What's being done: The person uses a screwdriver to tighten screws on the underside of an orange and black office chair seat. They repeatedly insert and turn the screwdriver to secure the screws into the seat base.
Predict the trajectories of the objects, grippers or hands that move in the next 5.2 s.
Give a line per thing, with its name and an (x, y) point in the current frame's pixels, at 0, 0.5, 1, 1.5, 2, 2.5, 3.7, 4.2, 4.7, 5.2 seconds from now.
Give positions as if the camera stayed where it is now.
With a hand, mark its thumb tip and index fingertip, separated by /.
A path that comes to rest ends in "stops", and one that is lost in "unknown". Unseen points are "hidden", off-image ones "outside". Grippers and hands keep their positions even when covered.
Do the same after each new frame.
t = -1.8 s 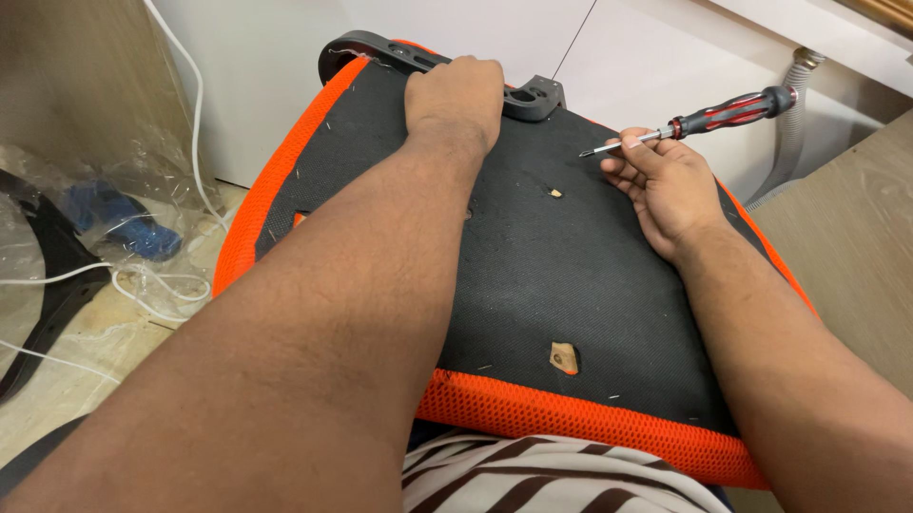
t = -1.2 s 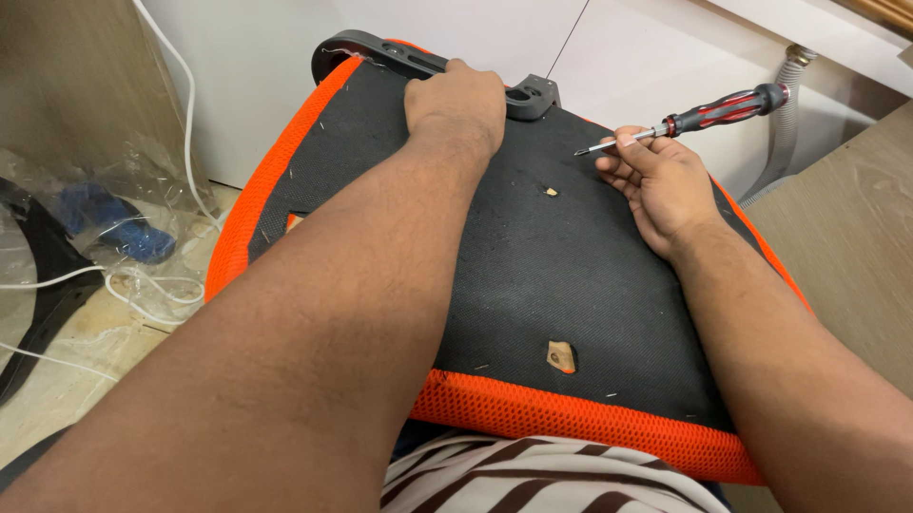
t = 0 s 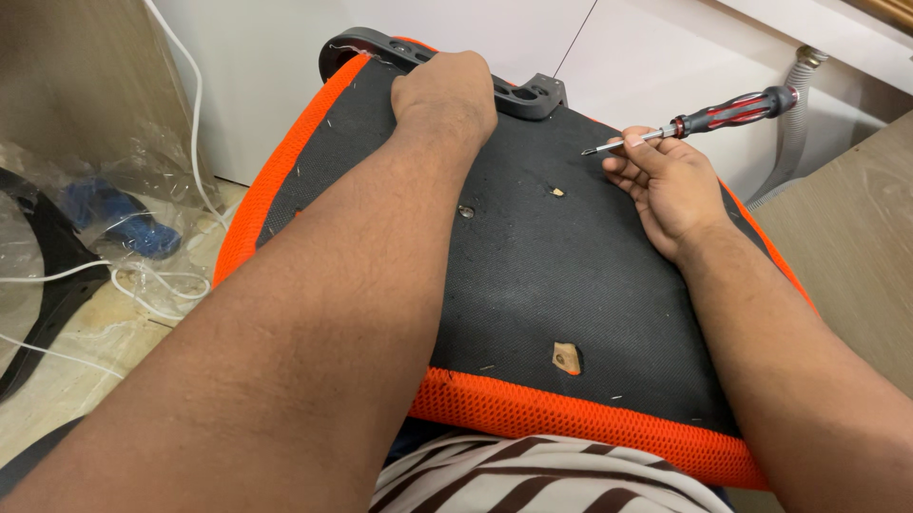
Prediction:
red and black screwdriver: (693, 124) (692, 123) (694, 125) (693, 123) (691, 124) (693, 123) (691, 123) (757, 142) (749, 122) (738, 106)
left hand: (469, 111)/(466, 109) (479, 117)/(466, 117) (485, 110)/(467, 103) (476, 113)/(484, 102) (471, 109)/(468, 107) (475, 122)/(464, 119) (472, 94)/(459, 110) (555, 154)/(551, 148) (577, 184)/(591, 178) (581, 175)/(583, 183)
right hand: (634, 132)/(620, 138) (632, 133)/(619, 138) (634, 132)/(620, 138) (635, 130)/(620, 137) (633, 132)/(618, 140) (634, 130)/(619, 139) (633, 130)/(618, 140) (689, 150)/(682, 148) (680, 154)/(678, 148) (671, 149)/(668, 141)

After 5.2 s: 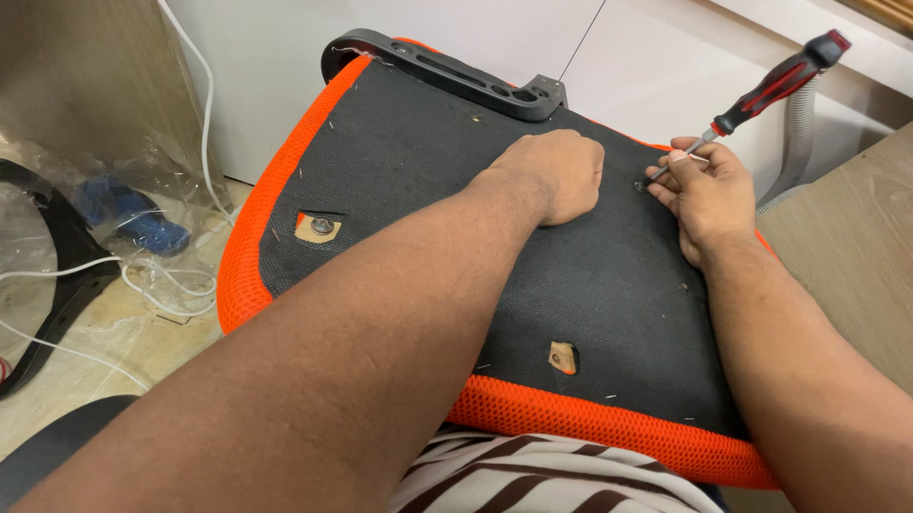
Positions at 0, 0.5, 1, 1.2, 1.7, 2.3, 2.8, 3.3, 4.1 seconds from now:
red and black screwdriver: (742, 111) (731, 106) (724, 107) (724, 101) (728, 105) (730, 108) (738, 116) (745, 114) (738, 107)

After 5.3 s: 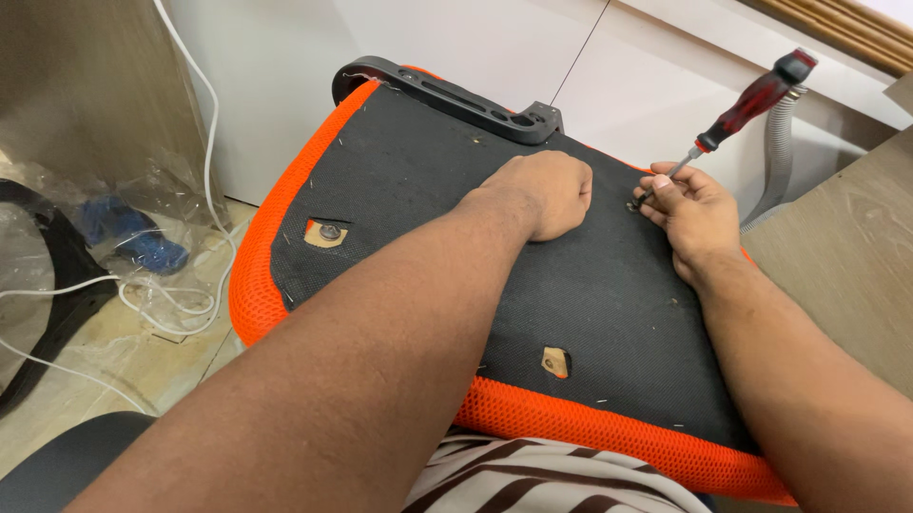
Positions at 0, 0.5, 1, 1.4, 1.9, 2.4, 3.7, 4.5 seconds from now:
red and black screwdriver: (723, 128) (720, 126) (729, 133) (731, 134) (737, 138) (697, 128) (688, 119) (673, 110)
left hand: (571, 196)/(577, 208) (571, 198)/(576, 211) (559, 204)/(583, 177) (561, 206)/(580, 194) (555, 207)/(582, 176) (559, 205)/(581, 184) (561, 203)/(582, 191) (563, 203)/(582, 195)
right hand: (660, 175)/(651, 169) (662, 176)/(652, 164) (661, 176)/(663, 167) (657, 178)/(657, 165) (665, 177)/(657, 164) (644, 184)/(637, 176) (648, 176)/(640, 169) (657, 173)/(644, 171)

